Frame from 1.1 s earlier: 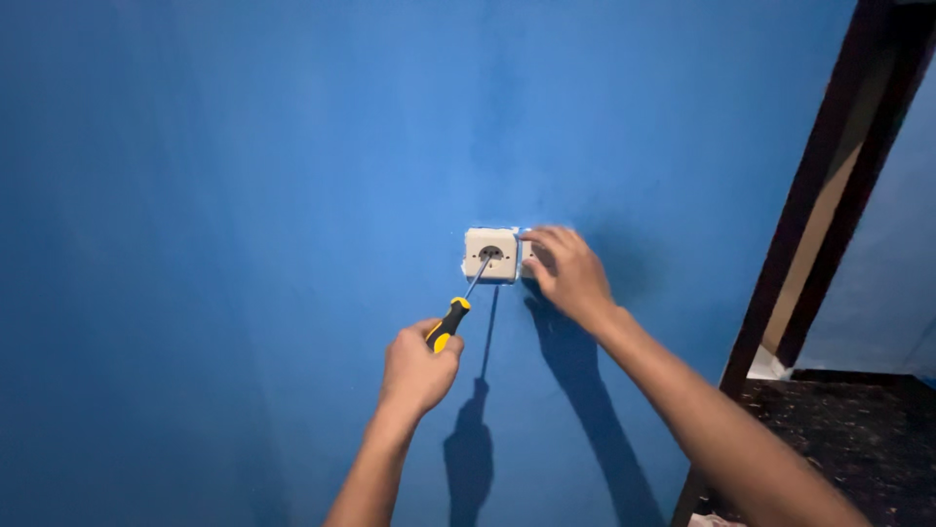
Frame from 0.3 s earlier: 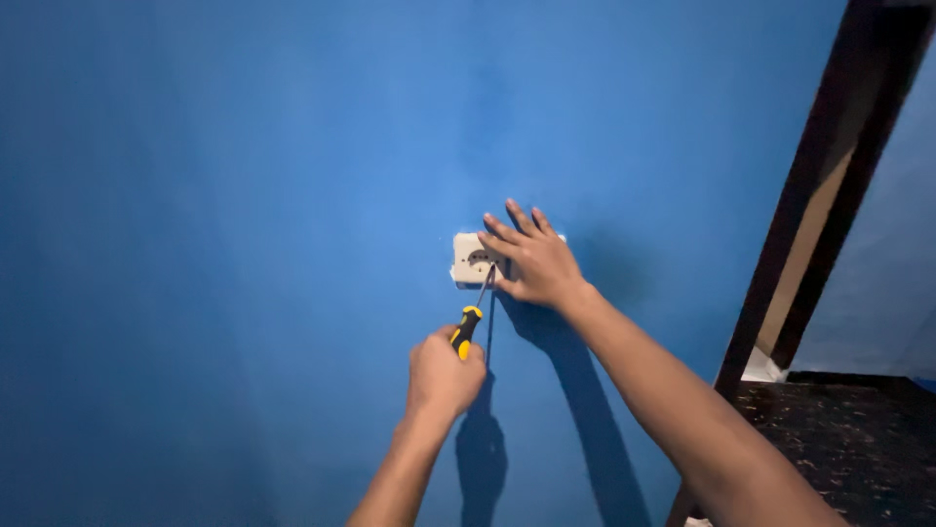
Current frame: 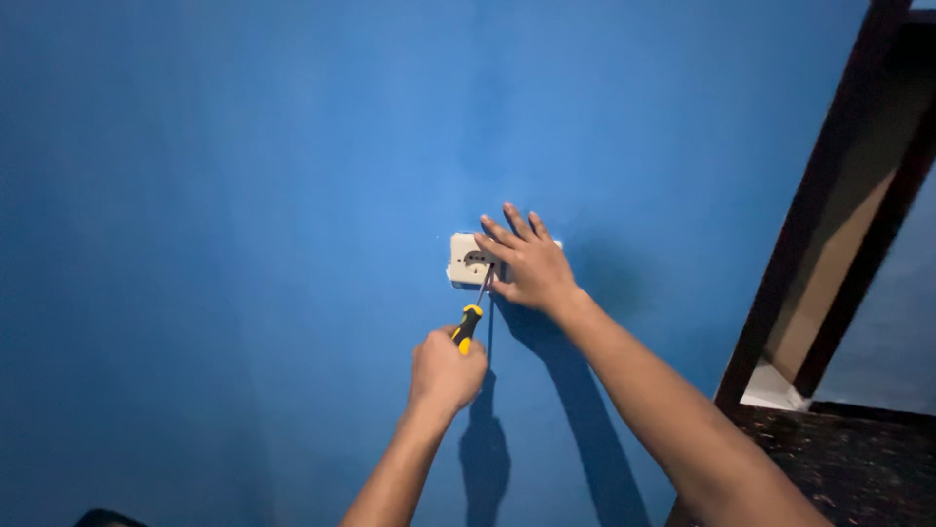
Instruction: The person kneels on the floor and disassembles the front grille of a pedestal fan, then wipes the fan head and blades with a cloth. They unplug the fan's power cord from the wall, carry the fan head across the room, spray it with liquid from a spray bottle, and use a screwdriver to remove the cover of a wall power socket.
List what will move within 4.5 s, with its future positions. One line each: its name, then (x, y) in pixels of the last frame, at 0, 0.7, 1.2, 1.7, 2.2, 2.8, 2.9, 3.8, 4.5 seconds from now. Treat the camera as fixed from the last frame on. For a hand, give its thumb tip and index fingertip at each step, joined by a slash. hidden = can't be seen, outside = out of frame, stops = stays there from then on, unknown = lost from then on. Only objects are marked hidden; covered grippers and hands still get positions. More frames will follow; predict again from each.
black and yellow screwdriver: (472, 312) (463, 294) (456, 282) (470, 299) (484, 315) hidden hidden (384, 303) (406, 280)
left hand: (474, 340)/(466, 342) (515, 293)/(501, 301) (454, 300)/(451, 303) (494, 275)/(486, 298) (492, 279)/(490, 286) (488, 291)/(482, 288) (488, 288)/(479, 289) (382, 318)/(375, 322) (401, 296)/(399, 291)
right hand: (465, 281)/(442, 210) (480, 244)/(429, 195) (465, 276)/(440, 201) (465, 260)/(447, 199) (446, 228)/(425, 223) (447, 216)/(419, 222) (444, 213)/(419, 218) (425, 255)/(404, 190) (427, 256)/(405, 184)

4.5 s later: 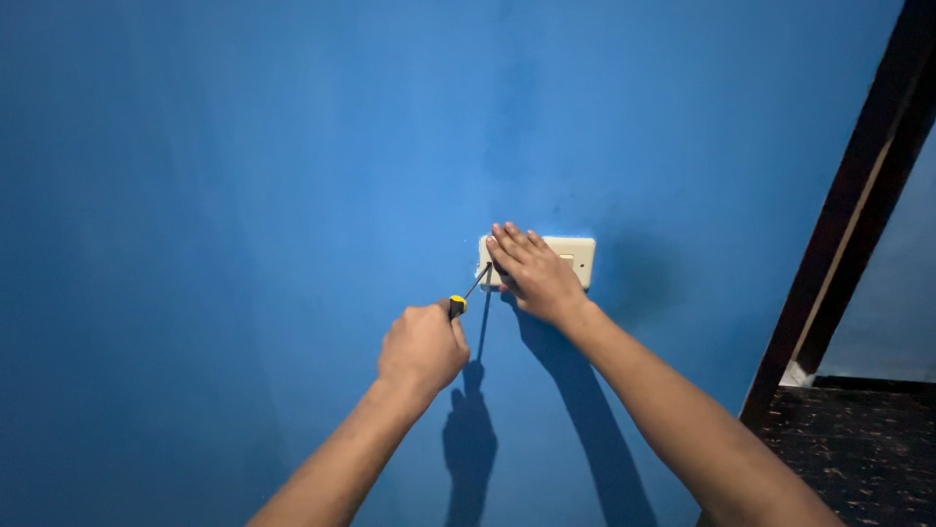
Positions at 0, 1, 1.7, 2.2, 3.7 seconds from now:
black and yellow screwdriver: (458, 303) (474, 302) (471, 297) (474, 314) (688, 491)
left hand: (456, 321)/(451, 314) (489, 288)/(490, 309) (479, 287)/(484, 301) (505, 274)/(494, 293) (670, 486)/(649, 474)
right hand: (484, 282)/(463, 213) (497, 275)/(468, 204) (496, 285)/(478, 210) (496, 254)/(488, 239) outside/(709, 482)

